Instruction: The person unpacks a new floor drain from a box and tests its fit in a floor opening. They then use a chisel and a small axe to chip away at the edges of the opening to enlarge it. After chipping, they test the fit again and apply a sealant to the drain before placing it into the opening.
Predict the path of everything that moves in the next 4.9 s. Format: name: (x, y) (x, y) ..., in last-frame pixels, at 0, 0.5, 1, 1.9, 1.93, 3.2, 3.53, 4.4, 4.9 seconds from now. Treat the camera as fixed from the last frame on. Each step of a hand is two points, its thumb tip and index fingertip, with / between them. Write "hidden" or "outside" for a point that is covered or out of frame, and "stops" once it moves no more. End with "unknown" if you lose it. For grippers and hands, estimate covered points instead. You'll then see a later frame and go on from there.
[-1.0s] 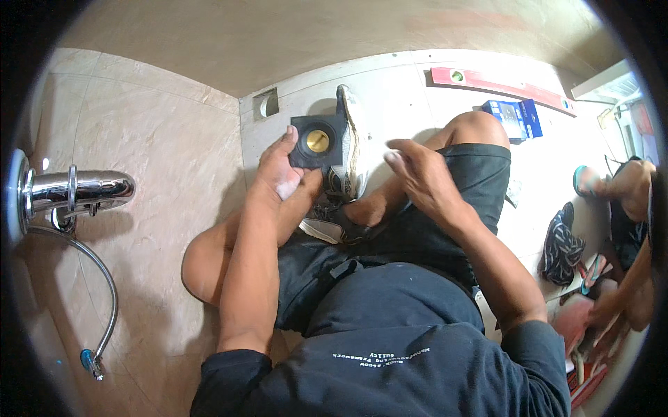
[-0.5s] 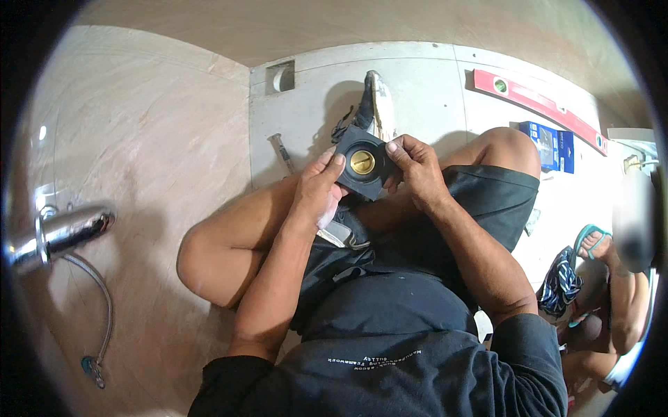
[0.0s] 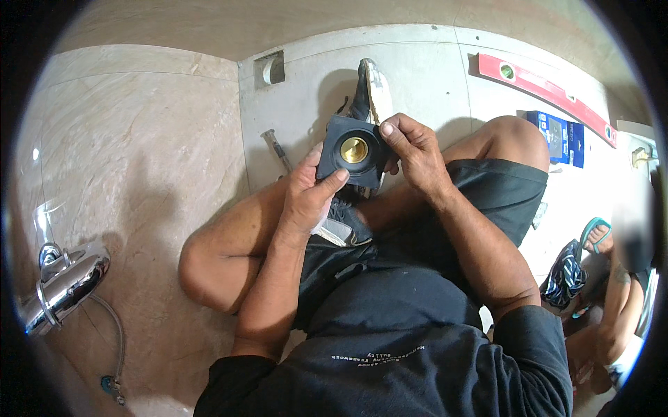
black square floor drain with brass center: (354, 151) (349, 178) (353, 168) (339, 132) (339, 132) (337, 139) (332, 141) (343, 171) (299, 147)
left hand: (349, 173)/(345, 137) (314, 141)/(337, 150) (322, 146)/(342, 150) (317, 148)/(315, 142) (317, 149)/(315, 142) (308, 139)/(316, 129) (329, 142)/(323, 130) (370, 181)/(348, 151) (288, 130)/(303, 129)
right hand: (384, 125)/(378, 138) (365, 146)/(367, 161) (371, 138)/(370, 152) (372, 134)/(369, 137) (373, 135)/(370, 138) (362, 160)/(364, 156) (361, 164)/(367, 160) (369, 214)/(371, 201) (375, 188)/(377, 183)

